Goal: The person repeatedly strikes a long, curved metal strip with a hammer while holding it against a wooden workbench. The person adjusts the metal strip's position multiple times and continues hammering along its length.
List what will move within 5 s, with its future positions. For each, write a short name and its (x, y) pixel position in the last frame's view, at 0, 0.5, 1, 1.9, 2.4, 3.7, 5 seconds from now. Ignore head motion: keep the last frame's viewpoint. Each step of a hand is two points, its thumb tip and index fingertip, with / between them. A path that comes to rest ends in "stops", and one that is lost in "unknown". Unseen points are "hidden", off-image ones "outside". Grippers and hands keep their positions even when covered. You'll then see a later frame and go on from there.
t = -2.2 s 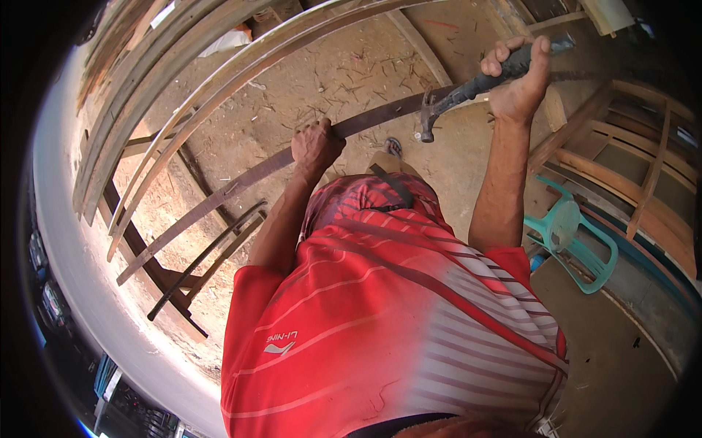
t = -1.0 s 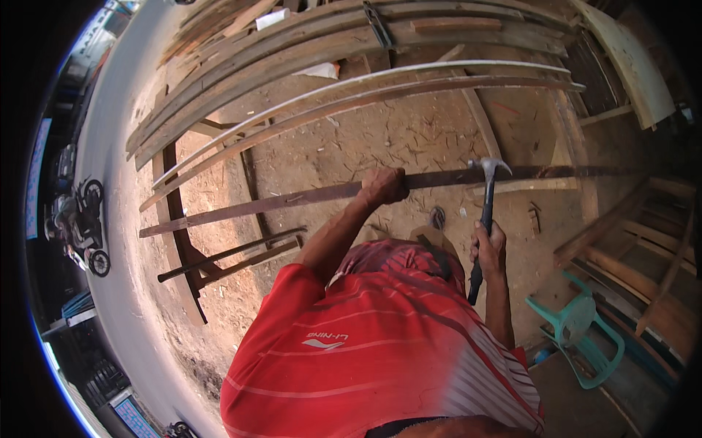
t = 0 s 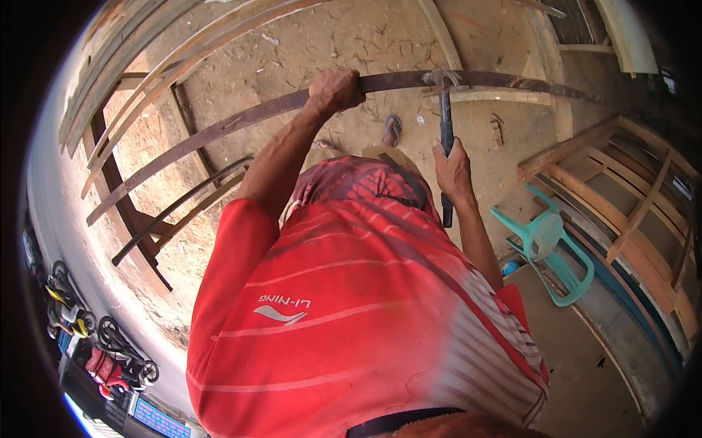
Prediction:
claw hammer: (446, 131) (489, 134) (527, 140) (501, 101) (328, 88) (110, 168) (222, 91)
long dark brown strip: (364, 83) (364, 83) (330, 92) (306, 90) (255, 115) stops
left hand: (359, 86)/(353, 80) (357, 92)/(351, 87) (357, 90)/(355, 88) (214, 159)/(193, 118) (216, 139)/(209, 133) (210, 134)/(213, 124) (213, 147)/(206, 139)
right hand: (445, 139)/(450, 145) (462, 147)/(469, 147) (470, 124)/(469, 131) (492, 110)/(485, 86) (334, 32)/(341, 61) (117, 166)/(119, 152) (192, 53)/(210, 60)

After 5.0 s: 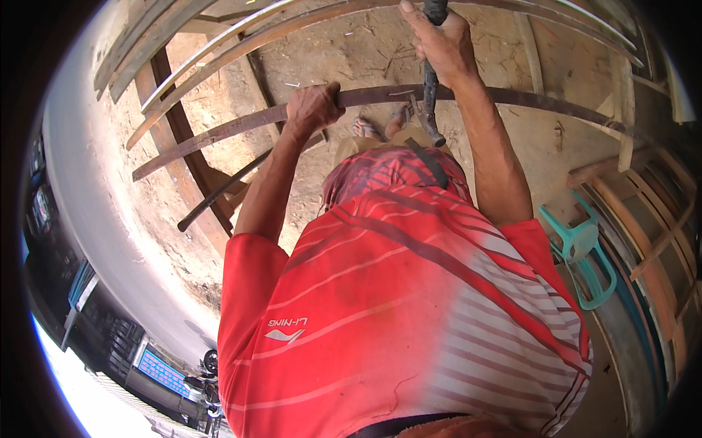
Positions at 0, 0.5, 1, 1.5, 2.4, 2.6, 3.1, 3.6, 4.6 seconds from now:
claw hammer: (432, 66) (456, 66) (453, 72) (457, 74) (357, 44) (419, 58) (396, 29) (397, 7) (425, 30)
long dark brown strip: (422, 92) (429, 90) (419, 94) (413, 91) (432, 91) (413, 94) (416, 87) (408, 84) (397, 95)
left hand: (341, 109)/(331, 98) (338, 112)/(325, 102) (341, 105)/(332, 98) (342, 102)/(336, 97) (346, 103)/(340, 94) (353, 105)/(350, 85) (373, 91)/(369, 84) (366, 100)/(363, 91) (392, 102)/(384, 59)
right hand: (400, 6)/(420, 25) (480, 25)/(475, 37) (445, 35)/(452, 46) (481, 35)/(481, 44) (331, 53)/(350, 43) (389, 31)/(395, 40) outside/(370, 8) outside (381, 32)/(403, 33)

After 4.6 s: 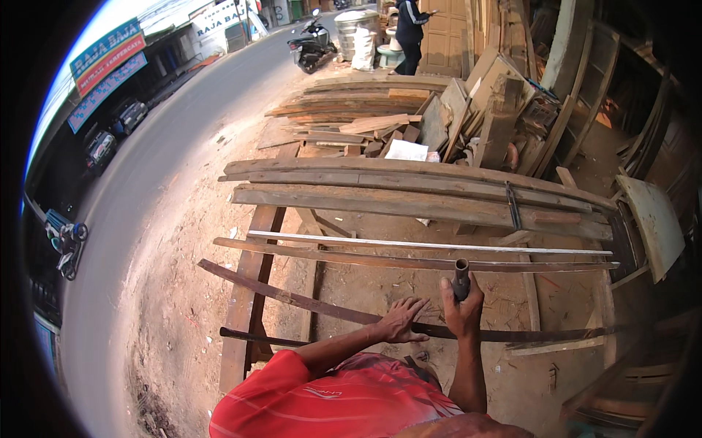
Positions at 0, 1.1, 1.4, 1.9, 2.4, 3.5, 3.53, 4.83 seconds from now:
claw hammer: (462, 285) (450, 367) (452, 366) (453, 367) (440, 360) (438, 368) (438, 367) (443, 365)
long dark brown strip: (430, 330) (421, 329) (429, 328) (426, 328) (421, 328) (392, 323) (394, 322) (385, 320)
left hand: (424, 335)/(428, 304) (393, 346)/(408, 328) (373, 323)/(371, 312) (371, 319)/(370, 312) (370, 322)/(368, 315) (373, 321)/(375, 316) (373, 322)/(375, 316) (269, 296)/(266, 280)
right hand: (442, 282)/(451, 285) (440, 369)/(439, 377) (445, 371)/(442, 380) (446, 369)/(440, 379) (428, 369)/(428, 376) (427, 370)/(430, 378) (427, 369)/(430, 378) (431, 371)/(437, 376)

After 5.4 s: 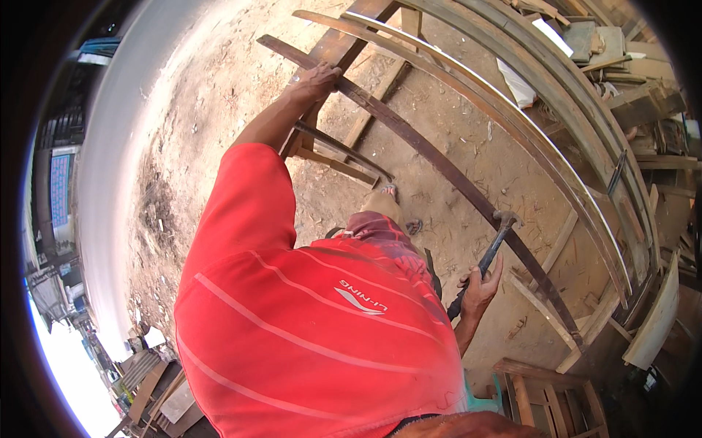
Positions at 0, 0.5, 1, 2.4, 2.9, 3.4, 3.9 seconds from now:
claw hammer: (486, 261) (500, 244) (479, 211) (381, 72) (417, 92) (433, 136) (394, 91)
long dark brown strip: (444, 166) (498, 224) (455, 171) (427, 157) (431, 159) (427, 154) (442, 170)
left hand: (336, 89)/(338, 76) (325, 88)/(333, 70) (346, 84)/(349, 76) (341, 83)/(339, 50) stops
right hand: (477, 266)/(486, 256) (499, 256)/(504, 238) (466, 203)/(483, 201) (375, 60)/(383, 75) (448, 50)/(439, 71) (494, 123)/(474, 127) (429, 56)/(421, 77)

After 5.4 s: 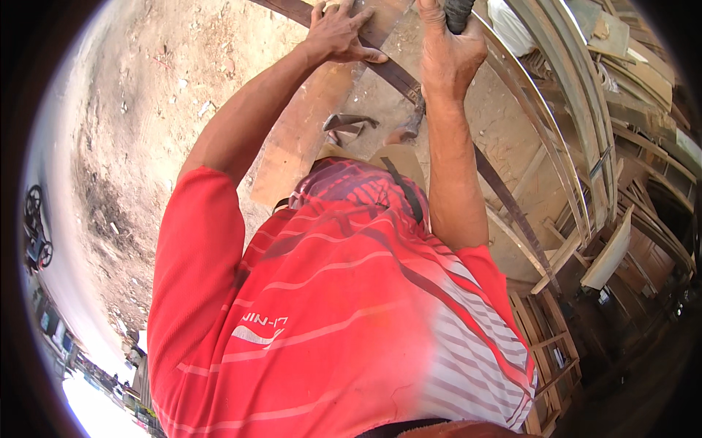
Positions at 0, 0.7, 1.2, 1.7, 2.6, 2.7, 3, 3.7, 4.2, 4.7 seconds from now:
claw hammer: (452, 24) (486, 172) (440, 184) (461, 158) (474, 157) (444, 152) (442, 176) (449, 258) (453, 246) (482, 248)
long dark brown strip: (483, 166) (480, 161) (482, 163) (485, 169) (483, 164) (489, 170) (489, 172) (516, 212) (532, 211) (536, 214)
left hand: (379, 60)/(368, 7) (369, 58)/(363, 4) (375, 58)/(367, 4) (376, 54)/(364, 2) (369, 55)/(363, 2) (366, 52)/(360, 1) (351, 38)/outside (471, 165)/(487, 155) (497, 148)/(483, 130) (534, 181)/(528, 163)
right hand: (428, 2)/(433, 28) (519, 203)/(504, 174) (448, 188)/(432, 177) (443, 178)/(447, 175) (443, 174)/(445, 171) (428, 175)/(434, 176) (431, 202)/(435, 199) (445, 266)/(441, 270) (450, 258)/(442, 262) (482, 250)/(482, 240)

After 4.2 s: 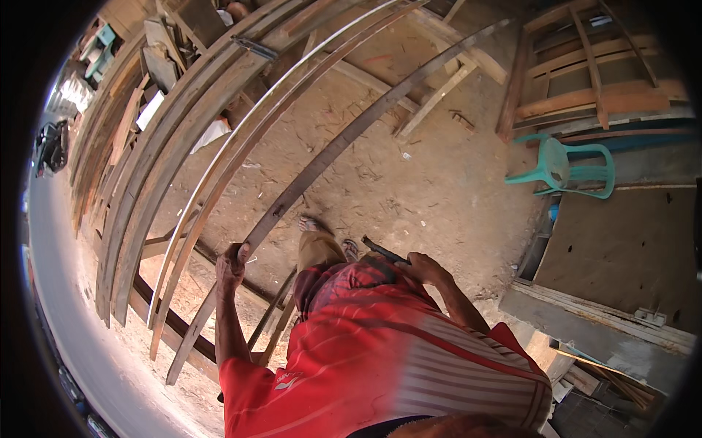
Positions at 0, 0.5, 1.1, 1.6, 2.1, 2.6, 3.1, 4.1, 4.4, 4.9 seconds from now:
claw hammer: (386, 253) (393, 214) (401, 200) (451, 156) (461, 131) (452, 109) (489, 51) (500, 34) (506, 35) (499, 22)
long dark brown strip: (335, 148) (322, 161) (354, 135) (367, 105) (382, 91) (364, 67) stops
short wooden block: hidden (311, 15) (311, 15) (311, 15) (311, 15) (311, 15) (304, 18) (444, 64) (440, 37) (428, 37)
left hand: (247, 244)/(242, 249) (263, 201)/(255, 198) (320, 181)/(311, 163) (277, 150)/(261, 137) (379, 112)/(369, 102) (305, 129)/(293, 130) (289, 32)/(280, 26) (459, 84)/(440, 87) (460, 51)/(444, 58) (437, 39)/(437, 48)
right hand: (395, 266)/(409, 263) (392, 218)/(386, 211) (403, 192)/(394, 193) (454, 150)/(444, 150) (454, 126)/(453, 129) (443, 107)/(445, 110) (495, 46)/(493, 50) (498, 23)/(498, 28) (516, 18)/(514, 23) (494, 3)/(493, 10)

